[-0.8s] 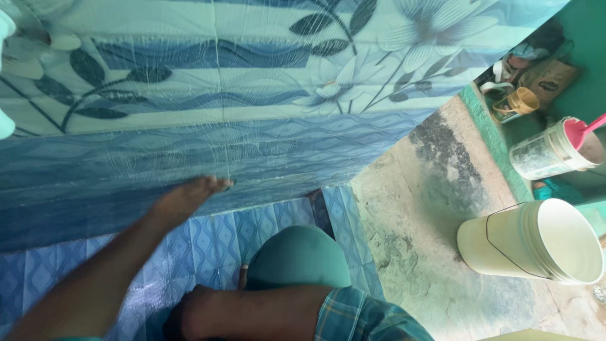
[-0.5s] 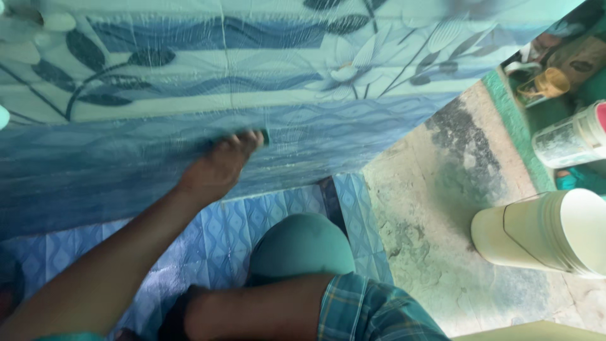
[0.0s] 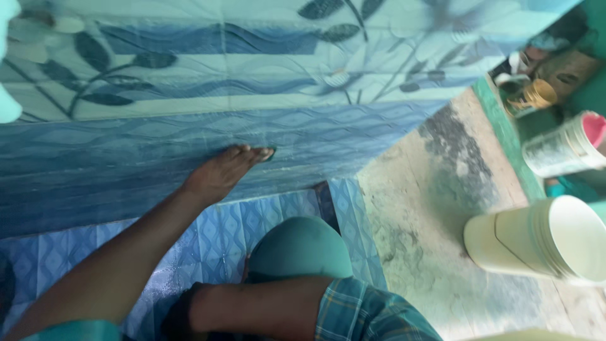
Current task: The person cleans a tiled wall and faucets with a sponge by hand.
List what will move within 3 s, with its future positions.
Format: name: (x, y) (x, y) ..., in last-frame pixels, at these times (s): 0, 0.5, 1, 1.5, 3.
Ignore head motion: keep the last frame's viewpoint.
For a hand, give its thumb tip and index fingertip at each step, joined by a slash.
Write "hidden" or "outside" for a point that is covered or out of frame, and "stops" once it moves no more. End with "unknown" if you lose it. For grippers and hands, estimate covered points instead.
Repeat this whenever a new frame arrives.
green scrubbing sponge: (265, 153) (147, 181) (9, 156) outside (38, 214)
left hand: (235, 163)/(258, 155) (189, 197)/(149, 177) (110, 155)/(29, 160) (31, 147)/(24, 152) (26, 188)/(45, 203)
right hand: (181, 340)/(185, 331) outside/(197, 335) outside/(203, 339) outside/(207, 328) outside/(153, 319)

